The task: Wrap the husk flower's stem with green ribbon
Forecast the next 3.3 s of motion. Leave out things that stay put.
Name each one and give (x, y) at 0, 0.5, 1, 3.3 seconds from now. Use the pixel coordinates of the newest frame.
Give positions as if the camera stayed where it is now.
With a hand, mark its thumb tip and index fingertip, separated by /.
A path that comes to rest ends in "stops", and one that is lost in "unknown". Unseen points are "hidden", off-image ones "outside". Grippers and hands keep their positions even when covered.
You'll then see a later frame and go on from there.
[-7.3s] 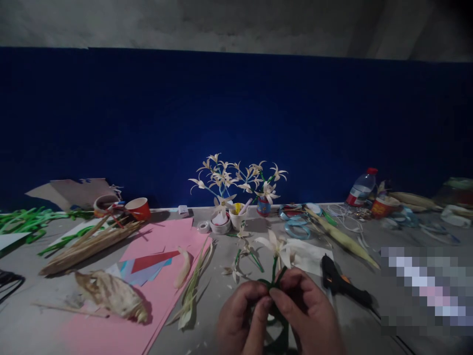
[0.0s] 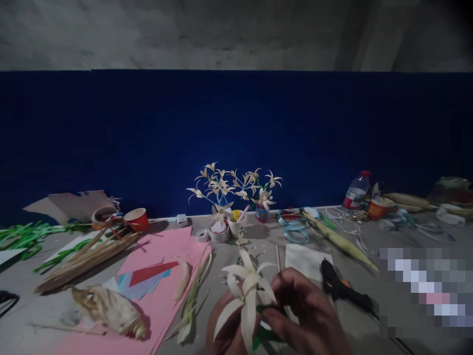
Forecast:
white husk flower with green stem: (250, 287) (248, 279) (243, 281) (240, 289)
right hand: (267, 312)/(272, 299) (268, 298)/(268, 304) (263, 295)/(265, 302) (263, 306)/(268, 308)

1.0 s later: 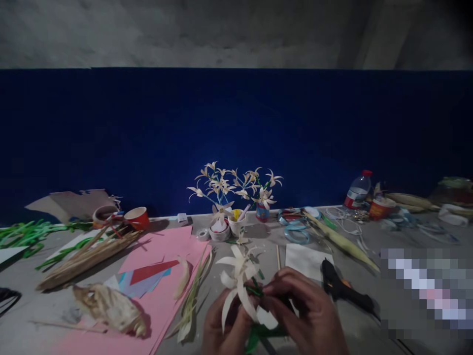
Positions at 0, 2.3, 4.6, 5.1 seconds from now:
white husk flower with green stem: (243, 281) (240, 289) (252, 277) (261, 263)
left hand: (255, 296)/(251, 286) (255, 296)/(254, 295) (262, 302)/(259, 304) (233, 278)/(226, 302)
right hand: (263, 296)/(265, 303) (263, 306)/(269, 308) (264, 312)/(267, 306) (272, 294)/(276, 301)

